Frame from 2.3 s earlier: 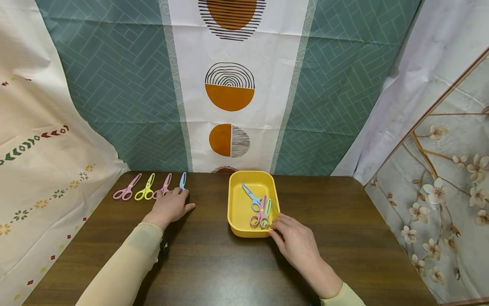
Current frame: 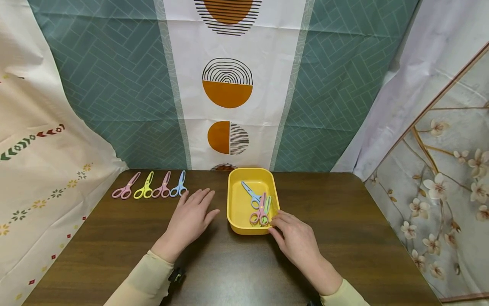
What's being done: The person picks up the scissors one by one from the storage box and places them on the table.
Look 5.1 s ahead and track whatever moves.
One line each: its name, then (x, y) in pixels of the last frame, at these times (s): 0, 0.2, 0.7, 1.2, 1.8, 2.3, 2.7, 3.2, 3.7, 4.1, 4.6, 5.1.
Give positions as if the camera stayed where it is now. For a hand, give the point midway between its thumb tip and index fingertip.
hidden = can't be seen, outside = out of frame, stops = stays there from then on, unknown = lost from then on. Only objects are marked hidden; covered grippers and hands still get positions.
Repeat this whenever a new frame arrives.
left hand: (213, 202) (218, 203) (232, 206) (242, 210) (255, 212) (258, 215) (262, 219) (261, 220) (257, 223) stops

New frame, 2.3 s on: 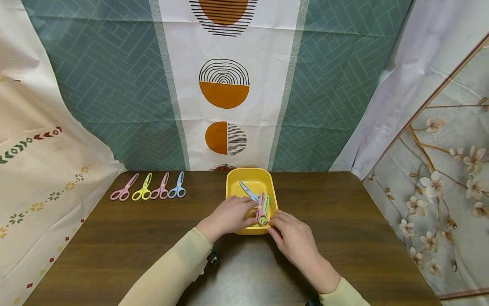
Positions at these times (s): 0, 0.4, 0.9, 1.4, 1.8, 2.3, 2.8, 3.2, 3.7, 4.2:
pink scissors: (260, 210) (260, 210) (260, 209) (257, 209) (257, 208) (258, 209) (257, 208) (257, 208) (256, 203) (253, 200)

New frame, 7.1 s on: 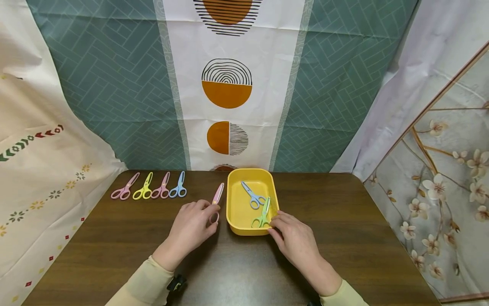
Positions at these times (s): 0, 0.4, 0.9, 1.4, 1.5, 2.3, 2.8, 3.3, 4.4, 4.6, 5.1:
pink scissors: (215, 203) (213, 204) (211, 205) (210, 209) (210, 210) (207, 212) stops
left hand: (214, 217) (212, 217) (211, 218) (209, 221) (209, 222) (207, 224) (206, 224) (207, 226) (212, 235) (212, 235) (212, 230)

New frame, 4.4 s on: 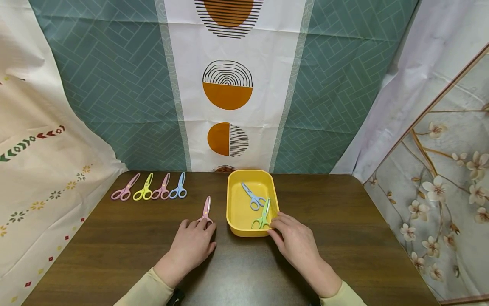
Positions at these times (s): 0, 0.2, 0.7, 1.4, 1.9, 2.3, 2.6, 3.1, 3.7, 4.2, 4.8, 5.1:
pink scissors: (206, 214) (205, 214) (205, 211) (206, 203) (205, 197) (203, 193) (201, 190) (199, 188) stops
left hand: (212, 236) (212, 236) (212, 231) (212, 222) (212, 214) (210, 209) (209, 206) (207, 203) stops

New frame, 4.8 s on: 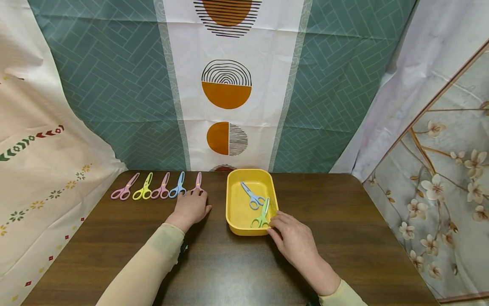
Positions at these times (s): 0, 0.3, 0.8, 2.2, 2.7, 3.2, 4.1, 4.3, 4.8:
left hand: (205, 201) (205, 202) (205, 202) (210, 201) (217, 203) (226, 203) (250, 214) (253, 214) (256, 216)

